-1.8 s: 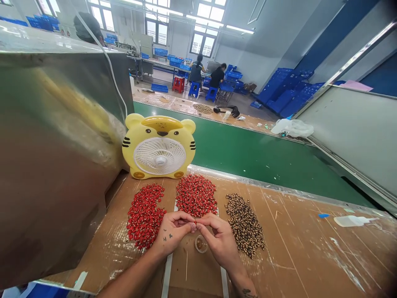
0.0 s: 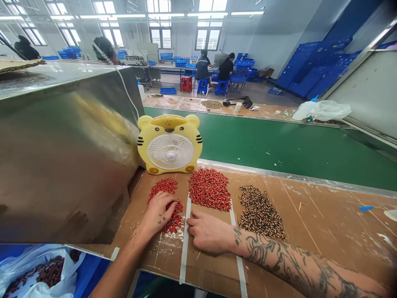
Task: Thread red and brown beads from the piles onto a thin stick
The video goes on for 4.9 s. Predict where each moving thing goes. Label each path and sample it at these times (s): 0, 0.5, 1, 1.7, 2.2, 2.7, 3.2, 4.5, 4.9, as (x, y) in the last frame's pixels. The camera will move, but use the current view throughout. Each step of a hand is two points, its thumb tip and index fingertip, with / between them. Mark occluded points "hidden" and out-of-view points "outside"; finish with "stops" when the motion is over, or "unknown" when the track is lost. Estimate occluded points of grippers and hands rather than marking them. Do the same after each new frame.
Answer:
thin wooden stick: (199, 254) hidden hidden (215, 230) (217, 228) (216, 228) (223, 213) (233, 209) hidden
red bead: hidden hidden hidden (205, 201) (205, 205) (208, 206) stops
left hand: (175, 202)/(180, 204) (181, 226)/(181, 229) (179, 222)/(180, 229) (205, 202)/(202, 200) (206, 206)/(204, 203) (209, 209)/(208, 206) (212, 211)/(213, 210) (212, 211)/(211, 209) (210, 210)/(210, 208)
right hand: (198, 241)/(204, 243) (225, 225)/(224, 229) (225, 215)/(222, 217) (217, 228)/(219, 233) (218, 226)/(221, 232) (219, 225)/(222, 234) (233, 211)/(232, 218) (235, 208)/(236, 214) (244, 203)/(243, 204)

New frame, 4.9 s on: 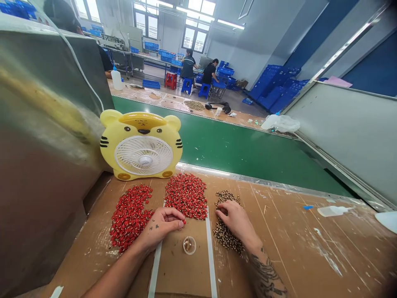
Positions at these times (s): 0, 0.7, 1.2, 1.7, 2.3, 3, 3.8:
red bead: (184, 223) (184, 223) (185, 223) (185, 223) (185, 221) (185, 220) (186, 214)
brown bead: hidden hidden (209, 214) (188, 223) (187, 222) (186, 221) (187, 214)
right hand: (219, 210)/(218, 210) (217, 207)/(214, 211) (210, 213)/(209, 216) (192, 223)/(188, 226) (190, 223)/(187, 226) (188, 221)/(185, 223) (190, 213)/(188, 216)

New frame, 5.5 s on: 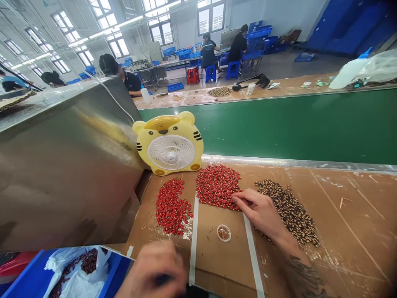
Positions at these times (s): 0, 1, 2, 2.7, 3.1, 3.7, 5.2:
thin wooden stick: hidden hidden (227, 230) (225, 233) (227, 229) (230, 215) (229, 216)
red bead: hidden hidden (214, 208) (214, 207) (216, 209) (218, 214) (219, 215)
left hand: (177, 253)/(186, 261) (184, 231)/(184, 237) (216, 210)/(215, 208) (215, 208)/(220, 208) (215, 212)/(218, 209) (219, 215)/(221, 214) (219, 216)/(222, 216)
right hand: (235, 198)/(231, 201) (223, 226)/(224, 231) (228, 228)/(235, 236) (228, 228)/(231, 236) (229, 229)/(233, 237) (240, 215)/(240, 221) (236, 215)/(238, 222)

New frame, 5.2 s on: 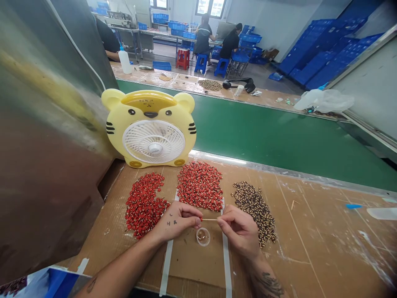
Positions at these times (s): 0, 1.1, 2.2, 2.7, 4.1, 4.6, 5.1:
thin wooden stick: (211, 219) hidden (223, 204) hidden hidden hidden hidden
brown bead: hidden hidden (222, 210) (201, 217) (200, 214) stops
left hand: (203, 221)/(205, 219) (199, 217)/(200, 214) (201, 217)/(200, 213) (201, 219)/(200, 214) (199, 215)/(198, 213) stops
right hand: (219, 219)/(220, 226) (234, 195)/(230, 198) (223, 209)/(223, 207) (199, 219)/(205, 217) (202, 215)/(198, 217) (201, 216)/(200, 220) (203, 215)/(202, 217)

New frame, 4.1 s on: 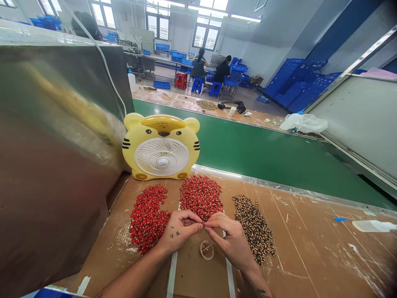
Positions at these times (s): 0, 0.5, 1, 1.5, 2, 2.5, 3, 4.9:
brown bead: (205, 226) (204, 227) (205, 225) (206, 228) (205, 228) (211, 228) (222, 231) (205, 240)
left hand: (204, 227)/(202, 225) (201, 227)/(205, 229) (201, 225)/(204, 227) (197, 231)/(206, 235) (198, 231)/(206, 235) (197, 224)/(203, 224) (189, 238)/(198, 244) (205, 239)/(203, 236)
right hand: (207, 226)/(203, 229) (206, 228)/(204, 232) (207, 227)/(207, 229) (211, 233)/(208, 235) (208, 231)/(210, 231) (214, 229)/(217, 225) (226, 232)/(226, 221) (301, 221)/(291, 217)

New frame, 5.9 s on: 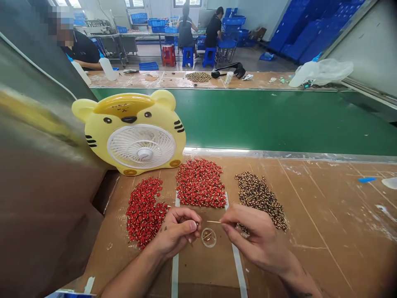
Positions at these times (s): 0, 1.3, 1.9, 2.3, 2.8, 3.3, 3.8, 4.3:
short wooden stick: (214, 222) (205, 225) (200, 221) (197, 220) (198, 217) (262, 203) (305, 194) hidden
brown bead: (198, 224) (197, 227) (195, 221) (193, 220) (195, 218) (194, 217) (197, 221) (203, 227)
left hand: (197, 225)/(198, 222) (195, 228)/(197, 225) (192, 222)/(195, 221) (191, 221)/(196, 220) (193, 218)/(198, 218) (193, 216)/(196, 217) (194, 219)/(197, 220) (201, 224)/(204, 227)
right hand: (227, 225)/(227, 233) (208, 222)/(209, 230) (205, 223)/(203, 231) (201, 221)/(202, 233) (203, 218)/(202, 231) (255, 202)/(255, 203) (306, 199)/(309, 205) (226, 220)/(230, 229)

